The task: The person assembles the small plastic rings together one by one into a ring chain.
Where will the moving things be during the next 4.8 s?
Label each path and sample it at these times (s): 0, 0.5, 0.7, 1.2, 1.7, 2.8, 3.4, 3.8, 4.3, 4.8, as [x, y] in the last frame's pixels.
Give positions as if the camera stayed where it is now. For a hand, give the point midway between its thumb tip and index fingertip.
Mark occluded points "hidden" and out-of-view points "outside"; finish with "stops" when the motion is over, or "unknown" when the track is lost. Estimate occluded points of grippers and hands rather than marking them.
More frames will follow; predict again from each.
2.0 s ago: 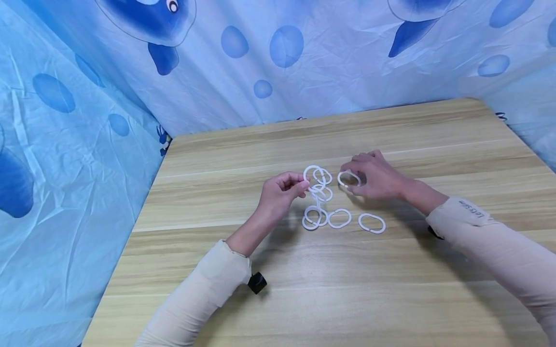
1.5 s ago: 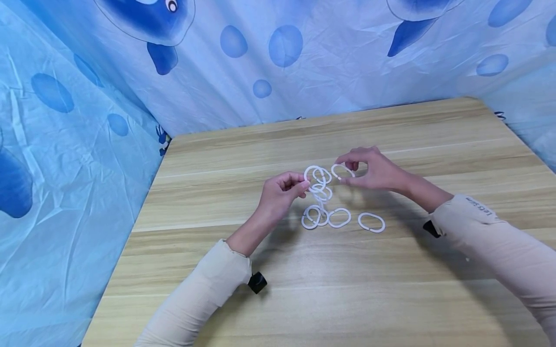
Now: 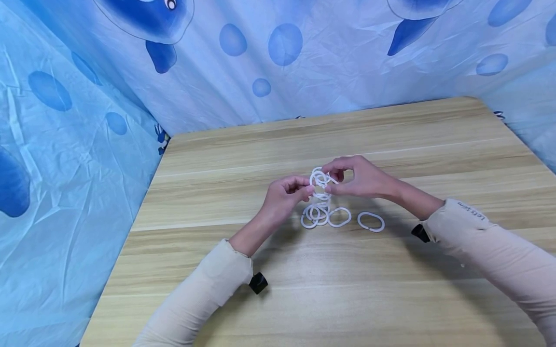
white plastic ring: [327, 181] [327, 183] [326, 183] [324, 184] [318, 191] stops
right hand: [321, 181] [320, 182] [320, 182] [318, 187] [315, 192] [353, 216] [363, 227] [364, 224] [360, 219] [361, 219]

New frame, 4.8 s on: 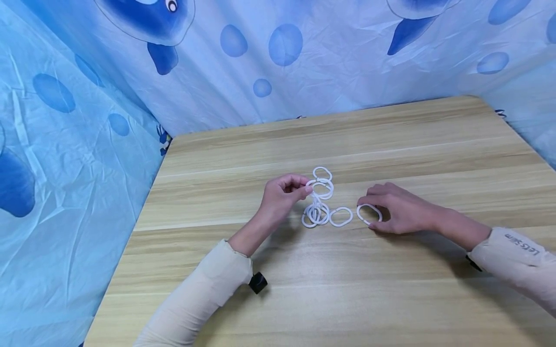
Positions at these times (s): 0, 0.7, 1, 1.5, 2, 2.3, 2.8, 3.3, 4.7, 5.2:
white plastic ring: [369, 214] [365, 184] [357, 174] [343, 172] [330, 179] [328, 186] [326, 189] [326, 187] [317, 176] [317, 180]
left hand: [306, 187] [309, 189] [310, 190] [311, 190] [312, 192] [313, 192] [309, 187] [314, 196] [306, 186] [306, 188]
right hand: [361, 218] [357, 185] [350, 175] [336, 174] [323, 180] [321, 186] [319, 190] [319, 189] [340, 204] [335, 220]

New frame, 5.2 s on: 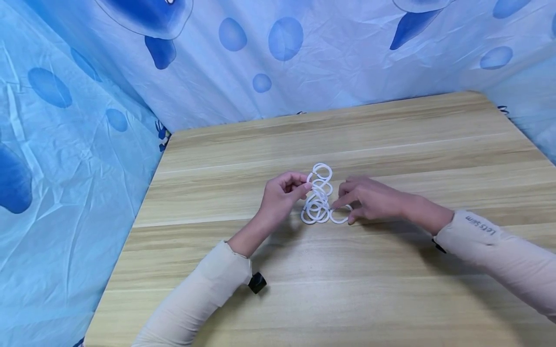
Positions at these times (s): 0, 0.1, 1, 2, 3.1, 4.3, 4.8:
white plastic ring: [341, 213] [340, 213] [339, 208] [349, 169] [326, 180] [322, 176] [318, 170]
left hand: [307, 185] [306, 185] [309, 185] [309, 186] [316, 190] [318, 193] [303, 177]
right hand: [335, 217] [335, 217] [336, 211] [350, 165] [325, 177] [324, 174] [328, 179]

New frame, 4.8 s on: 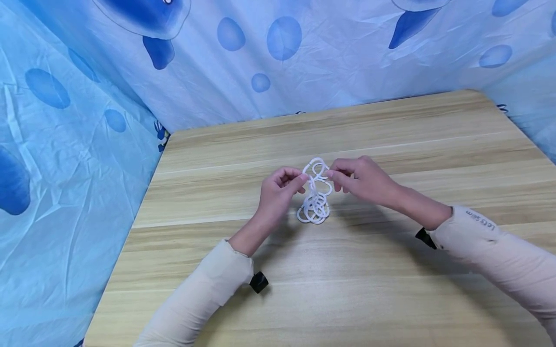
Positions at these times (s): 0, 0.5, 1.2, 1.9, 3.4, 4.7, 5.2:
right hand: [327, 179] [334, 167] [316, 168] [318, 170] [324, 167] [313, 175] [308, 175]

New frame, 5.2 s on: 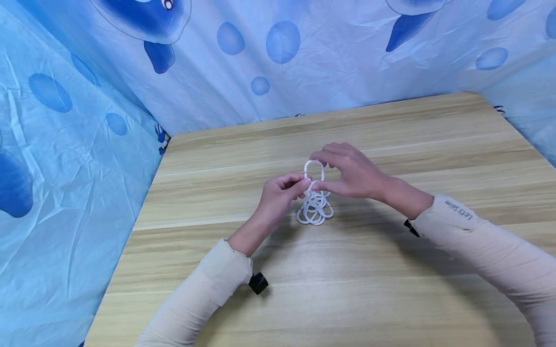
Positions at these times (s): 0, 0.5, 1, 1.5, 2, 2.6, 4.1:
white plastic ring: [320, 188] [320, 188] [320, 188] [320, 188] [322, 190] [327, 187] [313, 165]
left hand: [306, 180] [297, 174] [295, 174] [294, 174] [294, 175] [296, 175] [303, 180]
right hand: [307, 176] [317, 164] [322, 171] [319, 185] [315, 191] [320, 187] [307, 163]

